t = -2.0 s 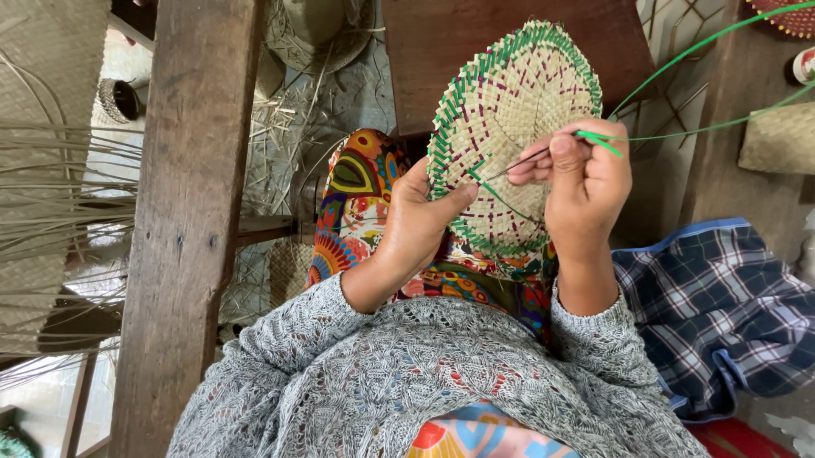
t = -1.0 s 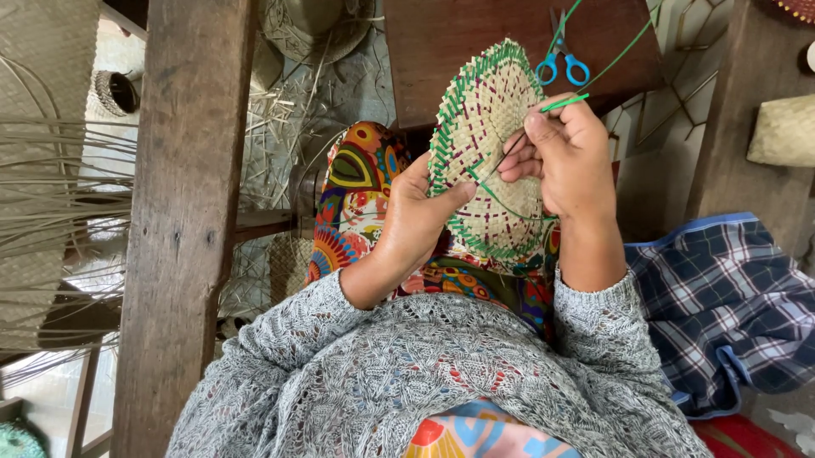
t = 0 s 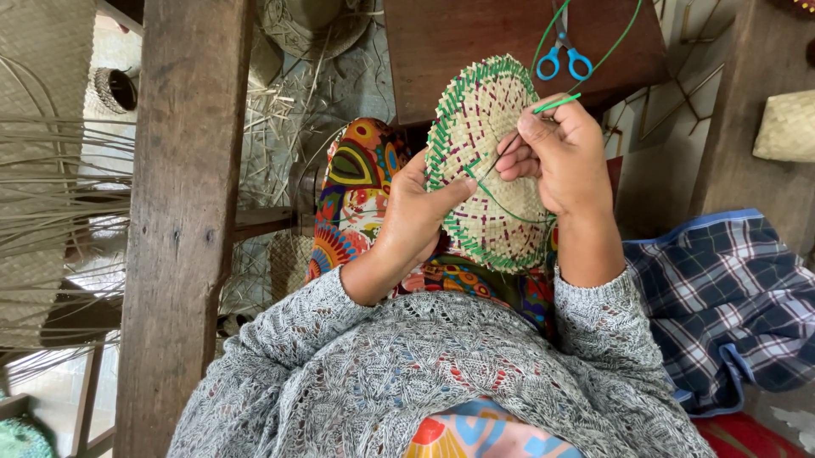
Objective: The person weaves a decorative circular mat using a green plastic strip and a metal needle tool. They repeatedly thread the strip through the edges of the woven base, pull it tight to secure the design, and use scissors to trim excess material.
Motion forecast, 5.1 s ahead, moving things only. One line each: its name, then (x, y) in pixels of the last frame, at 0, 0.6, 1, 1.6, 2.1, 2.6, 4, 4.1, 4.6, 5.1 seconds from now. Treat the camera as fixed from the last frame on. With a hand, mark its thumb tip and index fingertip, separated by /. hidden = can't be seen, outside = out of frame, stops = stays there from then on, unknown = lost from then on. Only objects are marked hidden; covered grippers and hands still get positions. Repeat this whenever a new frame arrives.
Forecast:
round woven straw mat with green rim: (490, 160) (496, 140) (493, 151) (492, 151) (507, 141) (512, 145) (512, 151) (509, 151) (504, 160) (507, 158)
metal needle tool: (507, 148) (512, 141) (510, 146) (509, 149) (517, 147) (522, 144) (528, 146) (525, 147) (519, 155) (519, 156)
green plastic strip: (593, 70) (621, 92) (604, 88) (601, 91) (606, 100) (612, 48) (628, 46) (624, 46) stops
left hand: (477, 180)/(466, 147) (468, 172)/(463, 140) (469, 176)/(461, 138) (467, 169)/(464, 135) (470, 170)/(468, 138) (478, 181)/(480, 152) (480, 182)/(478, 157) (484, 181)/(478, 155) (487, 187)/(473, 165) (486, 189)/(479, 171)
right hand: (524, 115)/(526, 117) (551, 110)/(552, 109) (540, 115)/(542, 115) (531, 118)/(534, 120) (542, 119)/(547, 119) (562, 116)/(560, 117) (574, 116)/(567, 120) (567, 120)/(562, 121) (550, 130)/(547, 133) (552, 131)/(550, 133)

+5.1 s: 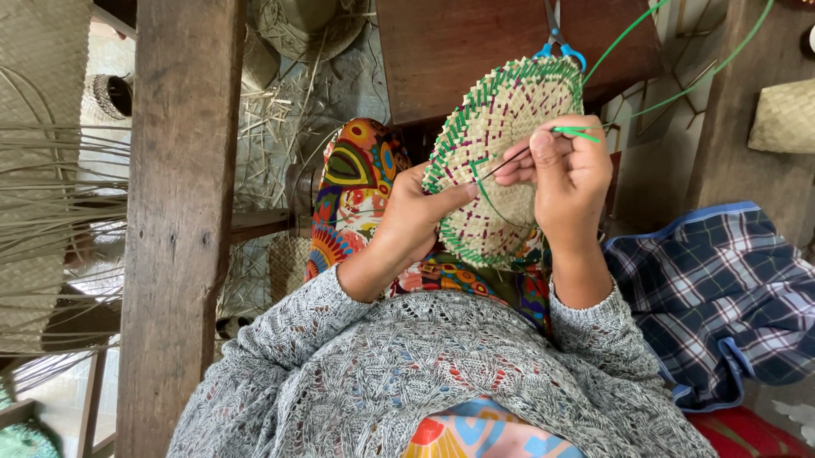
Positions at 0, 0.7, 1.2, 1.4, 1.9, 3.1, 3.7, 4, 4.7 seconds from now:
round woven straw mat with green rim: (503, 158) (506, 155) (512, 150) (508, 153) (501, 157) (500, 161) (502, 159) (500, 157) (506, 107)
metal needle tool: (514, 155) (517, 155) (512, 155) (511, 155) (504, 150) (501, 155) (501, 155) (487, 164) (495, 152)
green plastic strip: (614, 47) (617, 67) (628, 64) (621, 53) (623, 65) (615, 98) (618, 95) (605, 96) (581, 56)
left hand: (482, 189)/(475, 171) (468, 169)/(477, 155) (463, 163)/(471, 151) (462, 163)/(469, 149) (461, 156)/(466, 138) (470, 159)/(475, 140) (472, 162)/(478, 143) (471, 159)/(476, 140) (485, 145)/(486, 161)
right hand: (547, 130)/(545, 132) (557, 130)/(557, 132) (546, 134)/(548, 134) (545, 131)/(546, 131) (535, 128)/(538, 129) (527, 133)/(531, 133) (528, 130)/(542, 125) (502, 139)/(519, 135) (499, 144)/(513, 126)

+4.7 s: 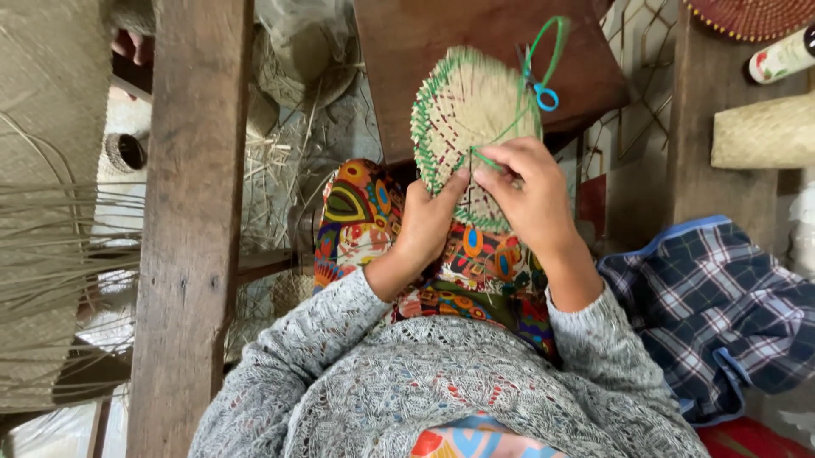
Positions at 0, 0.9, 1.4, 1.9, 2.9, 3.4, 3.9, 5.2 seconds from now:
round woven straw mat with green rim: (478, 136) (473, 95) (448, 84) (469, 154) (486, 143) (453, 133) (432, 88) outside
green plastic strip: (535, 89) (487, 157) (445, 146) (442, 146) (446, 194) (415, 144) (417, 142) (424, 111)
left hand: (462, 170)/(464, 184) (436, 166)/(435, 161) (410, 156)/(412, 156) (434, 176)/(390, 184) (469, 194)/(473, 184) (450, 194)/(445, 176) (429, 169)/(423, 149) (359, 78)/(331, 55)
right hand: (473, 169)/(483, 152) (454, 239)/(460, 236) (578, 137)/(586, 130) outside (442, 148)/(445, 141) (455, 137)/(496, 161) (474, 219)/(487, 210) (530, 249)/(524, 256)

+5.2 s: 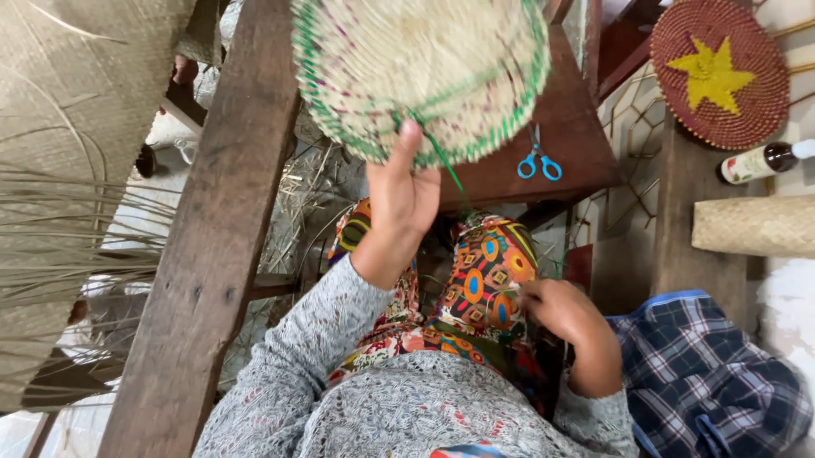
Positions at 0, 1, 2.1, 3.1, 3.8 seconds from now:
round woven straw mat with green rim: (420, 57) (480, 145) (446, 82) (483, 104) (490, 146)
green plastic strip: (443, 159) (476, 202) (446, 156) (472, 190) (542, 236)
left hand: (409, 121)/(388, 99) (466, 197)/(458, 181) (432, 150)/(418, 133) (467, 168)/(448, 148) (478, 200)/(468, 188)
right hand: (526, 295)/(519, 302) (516, 197)/(528, 194) (542, 291)/(557, 286) (525, 232)/(527, 223) (592, 141)/(598, 142)

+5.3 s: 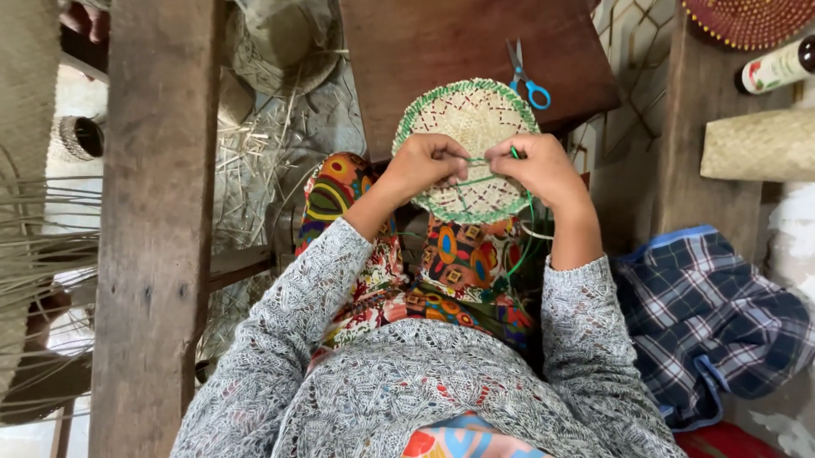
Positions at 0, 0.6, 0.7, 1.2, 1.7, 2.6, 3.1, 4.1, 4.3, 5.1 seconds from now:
metal needle tool: (512, 151) (501, 156) (502, 157) (510, 161) (500, 166) (513, 176) (524, 178) (519, 176) (520, 172) hidden
green plastic strip: (478, 160) (473, 158) (470, 155) (471, 147) (462, 150) (482, 196) (481, 181) (486, 177) (487, 178) (489, 205)
left hand: (462, 164)/(468, 154) (469, 161)/(467, 163) (465, 159)/(463, 152) (453, 147)/(463, 147) (443, 143)/(453, 136) (476, 199)/(479, 197) (471, 178)/(476, 173) (482, 183)/(485, 174) (477, 179)/(482, 173) (472, 186)/(477, 182)
right hand: (483, 166)/(484, 151) (474, 156)/(479, 148) (476, 159)/(479, 151) (475, 168)/(485, 154) (470, 173)/(469, 155) (490, 186)/(486, 189) (493, 186)/(487, 178) (492, 180)/(488, 176) (492, 179)/(491, 178) (506, 248)/(509, 246)

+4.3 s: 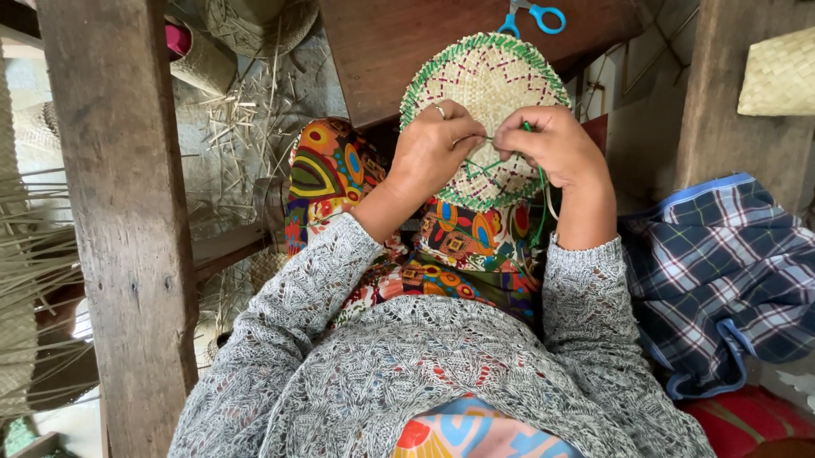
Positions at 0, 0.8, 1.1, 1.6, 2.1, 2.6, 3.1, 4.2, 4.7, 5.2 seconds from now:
round woven straw mat with green rim: (485, 120) (485, 120) (507, 141) (519, 145) (526, 146) (516, 143) (511, 140) (515, 145) stops
green plastic strip: (489, 139) (493, 168) (503, 184) (513, 189) (507, 188) (504, 187) (500, 179) (502, 194) (502, 196) (505, 209)
left hand: (478, 140)/(483, 133) (474, 148)/(479, 142) (485, 161)/(491, 154) (499, 183)/(500, 178) (502, 181)/(507, 173) (498, 176)/(500, 169) (493, 171)/(499, 168) (492, 179)/(502, 175) (495, 186)/(501, 176) (496, 185)/(501, 181)
right hand: (495, 140)/(493, 138) (514, 214)/(518, 212) (524, 255)/(531, 258) (535, 280)/(546, 287) (553, 314)/(554, 302) (503, 211)/(514, 204) (505, 182)/(507, 180) (508, 212)/(515, 212) (509, 215)/(515, 214) (518, 236)/(525, 239)

